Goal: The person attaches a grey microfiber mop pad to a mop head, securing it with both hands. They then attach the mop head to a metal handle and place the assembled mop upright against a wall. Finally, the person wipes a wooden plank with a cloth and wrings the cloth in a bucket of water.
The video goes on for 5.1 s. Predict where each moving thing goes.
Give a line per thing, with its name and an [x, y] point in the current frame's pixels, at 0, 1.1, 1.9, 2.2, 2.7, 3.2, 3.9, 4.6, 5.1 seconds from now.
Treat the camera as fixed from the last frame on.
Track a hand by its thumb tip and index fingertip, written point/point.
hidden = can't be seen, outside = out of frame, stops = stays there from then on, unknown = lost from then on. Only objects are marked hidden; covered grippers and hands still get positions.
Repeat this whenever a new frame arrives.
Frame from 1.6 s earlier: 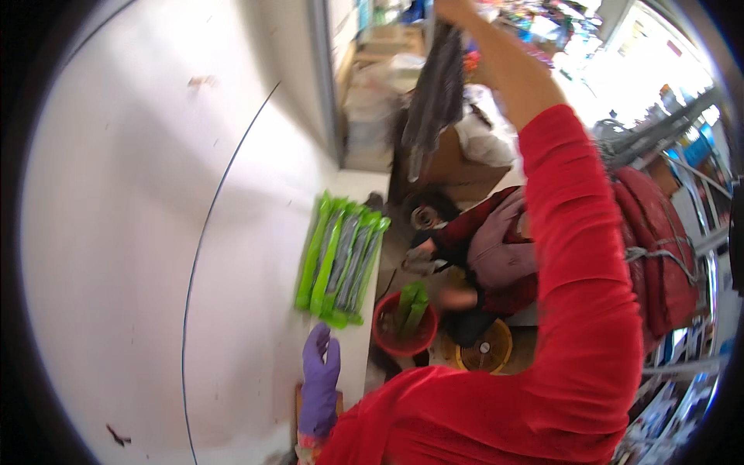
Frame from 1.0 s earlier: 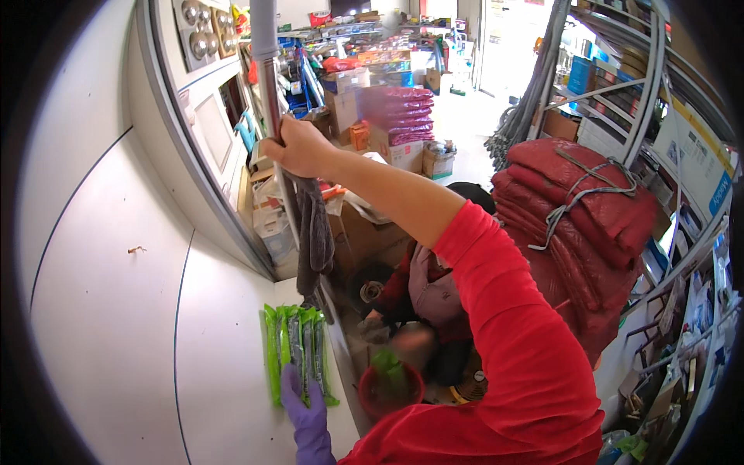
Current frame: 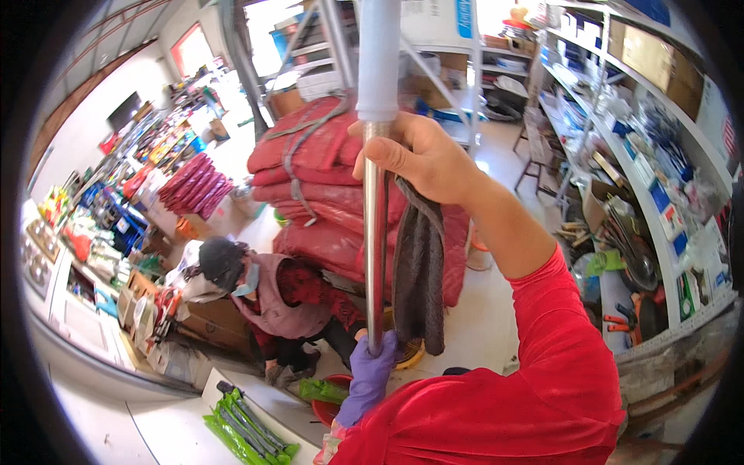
flat mop with grey pad and metal handle: [375, 174] [578, 130] [565, 85] [549, 64] [530, 56] [522, 56] [567, 82] [606, 171] [621, 243]
grey cleaning cloths: [420, 267] [592, 154] [574, 103] [551, 86] [530, 72] [525, 80] [585, 119] [579, 229] [548, 292]
left hand: [389, 335]/[389, 342] [540, 221]/[533, 211] [552, 140]/[543, 134] [533, 119]/[523, 114] [532, 75]/[526, 72] [525, 70]/[527, 71] [561, 96]/[562, 99] [588, 158]/[589, 161] [595, 213]/[596, 215]
right hand: [363, 146]/[354, 136] [587, 105]/[587, 107] [563, 77]/[564, 77] [544, 65]/[546, 65] [525, 59]/[526, 59] [523, 65]/[530, 65] [591, 116]/[592, 123] [583, 236]/[587, 236] [549, 298]/[550, 303]

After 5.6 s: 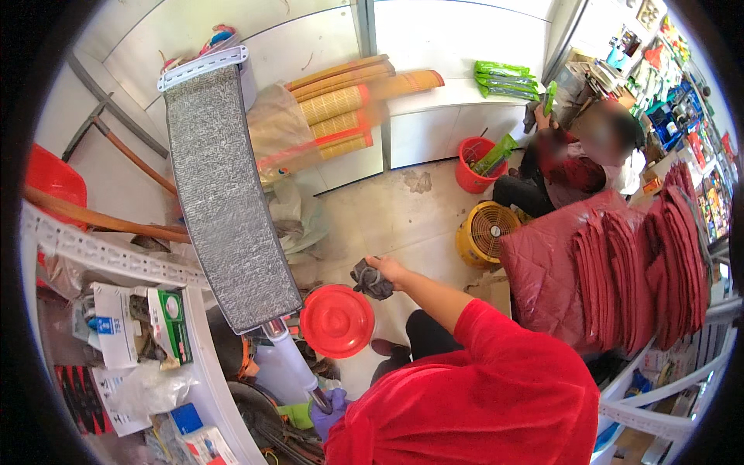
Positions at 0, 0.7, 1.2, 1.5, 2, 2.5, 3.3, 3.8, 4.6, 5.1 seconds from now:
flat mop with grey pad and metal handle: [291, 355] [269, 315] [279, 326] [257, 311] [269, 285] [383, 189] [419, 123] [444, 94] [459, 70] [457, 66]
grey cleaning cloths: [371, 279] [318, 240] [294, 229] [326, 231] [374, 250] [410, 220] [460, 166] [510, 165] [528, 147] [525, 100]
left hand: [337, 392]/[335, 393] [313, 318]/[313, 322] [316, 323]/[315, 325] [304, 327]/[308, 333] [300, 335]/[304, 339] [390, 254]/[382, 259] [423, 144]/[426, 158] [446, 111]/[446, 126] [461, 82]/[458, 92] [459, 75]/[456, 82]
right hand: [365, 256]/[362, 266] [314, 232]/[320, 232] [303, 234]/[302, 227] [325, 226]/[329, 224] [376, 227]/[376, 227] [388, 193]/[381, 185] [452, 148]/[454, 149] [536, 157]/[518, 154] [544, 133]/[539, 141] [537, 91]/[537, 97]

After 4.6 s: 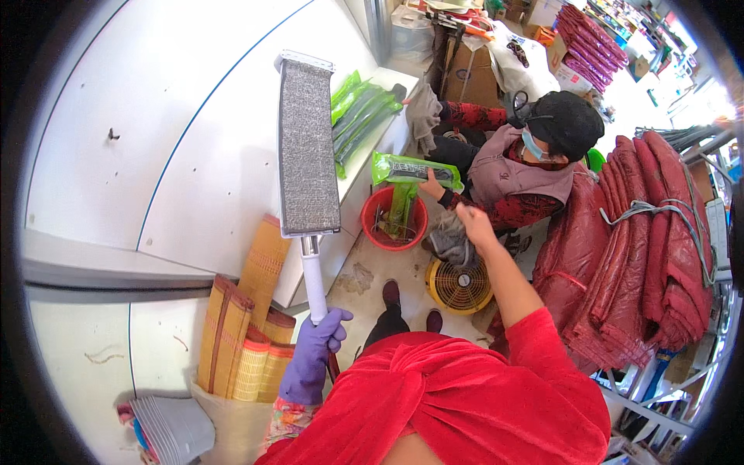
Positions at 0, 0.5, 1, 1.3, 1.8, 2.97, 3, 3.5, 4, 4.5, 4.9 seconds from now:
flat mop with grey pad and metal handle: [314, 282] [303, 268] [306, 253] [335, 306] [434, 397] hidden hidden hidden hidden hidden hidden
grey cleaning cloths: [451, 242] [395, 158] [455, 250] [479, 332] [509, 411] [532, 424] [533, 428] [526, 462] outside [574, 464] outside
left hand: [337, 313]/[345, 318] [324, 297]/[328, 302] [325, 289]/[328, 294] [355, 343]/[355, 346] [422, 429]/[419, 427] unknown
right hand: [457, 206]/[455, 212] [400, 133]/[403, 134] [460, 247]/[467, 247] [485, 324]/[489, 327] [519, 409]/[523, 405] [551, 418]/[557, 412] [551, 418]/[559, 410] [537, 462]/[536, 461] outside outside outside

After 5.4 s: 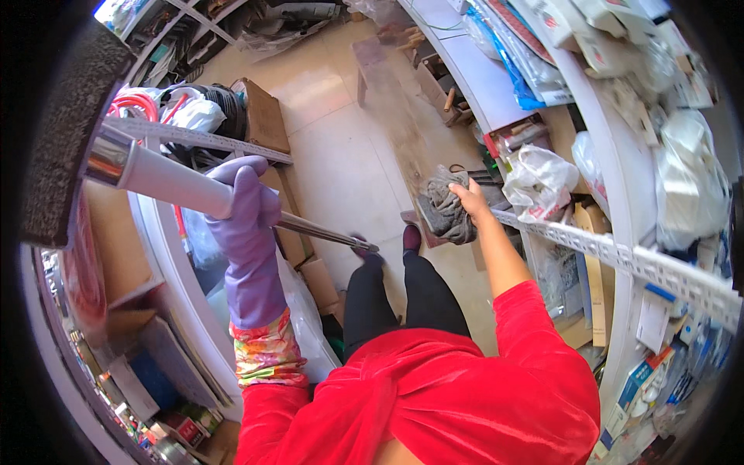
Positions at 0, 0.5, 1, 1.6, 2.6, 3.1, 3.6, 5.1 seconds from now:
flat mop with grey pad and metal handle: [174, 184] [222, 101] [223, 100] [229, 91] [237, 86] [232, 81] [245, 80] [247, 78]
grey cleaning cloths: [446, 209] [424, 176] [393, 94] [383, 65] [444, 243] [446, 260] [451, 279] [440, 216]
left hand: [244, 169]/[256, 164] [264, 97]/[269, 97] [266, 102]/[261, 94] [262, 90]/[266, 94] [269, 93]/[276, 89] [265, 89]/[271, 87] [281, 89]/[287, 92] [276, 84]/[285, 88]
right hand: [450, 185]/[451, 179] [415, 186]/[419, 173] [380, 92]/[377, 88] [368, 70]/[369, 61] [430, 254]/[428, 242] [433, 271]/[429, 261] [457, 261]/[460, 258] [428, 217]/[440, 202]

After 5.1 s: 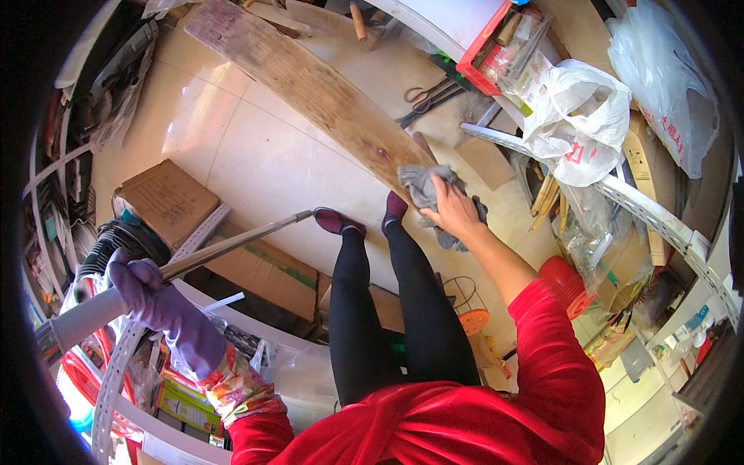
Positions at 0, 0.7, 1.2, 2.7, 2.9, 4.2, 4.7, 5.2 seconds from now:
flat mop with grey pad and metal handle: [91, 316] [91, 320] [95, 329] [103, 344] [100, 345] [104, 340] [146, 290] [106, 270]
grey cleaning cloths: [439, 198] [492, 257] [412, 164] [402, 164] [446, 219] [434, 204] [407, 169] [274, 50]
left hand: [115, 264]/[127, 250] [117, 266]/[122, 255] [117, 278]/[126, 262] [119, 293]/[125, 282] [117, 296]/[119, 283] [120, 286]/[127, 276] [171, 258]/[177, 257] [123, 235]/[131, 235]
right hand: [425, 207]/[429, 179] [473, 261]/[470, 246] [407, 197]/[397, 168] [390, 169]/[396, 145] [433, 219]/[443, 199] [423, 207]/[433, 188] [387, 163]/[395, 144] [248, 37]/[258, 19]

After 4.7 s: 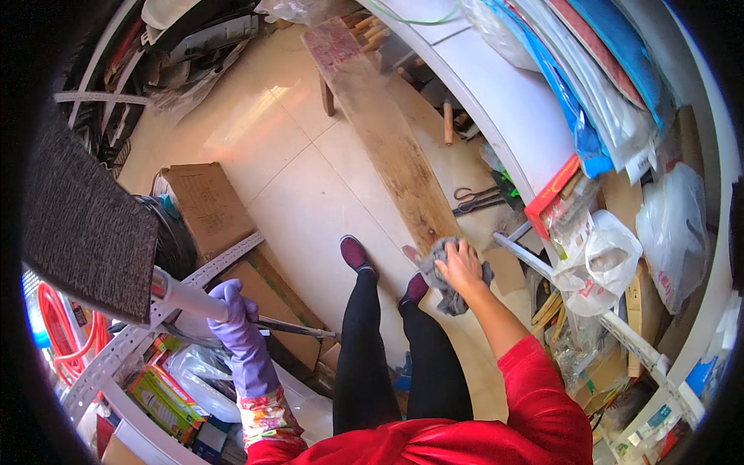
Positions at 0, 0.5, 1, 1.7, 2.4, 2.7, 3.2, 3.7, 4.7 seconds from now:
flat mop with grey pad and metal handle: [192, 301] [149, 259] [121, 226] [86, 196] hidden hidden hidden hidden hidden
grey cleaning cloths: [453, 273] [379, 125] [370, 114] [293, 28] [135, 20] [94, 62] [49, 155] [51, 186] [62, 279]
left hand: [230, 284]/[234, 284] [183, 237]/[190, 240] [153, 200]/[162, 202] [104, 162]/[112, 165] unknown
right hand: [438, 263]/[450, 248] [360, 99]/[373, 84] [359, 94]/[368, 82] [276, 15]/[289, 6] [129, 10]/[137, 6] unknown

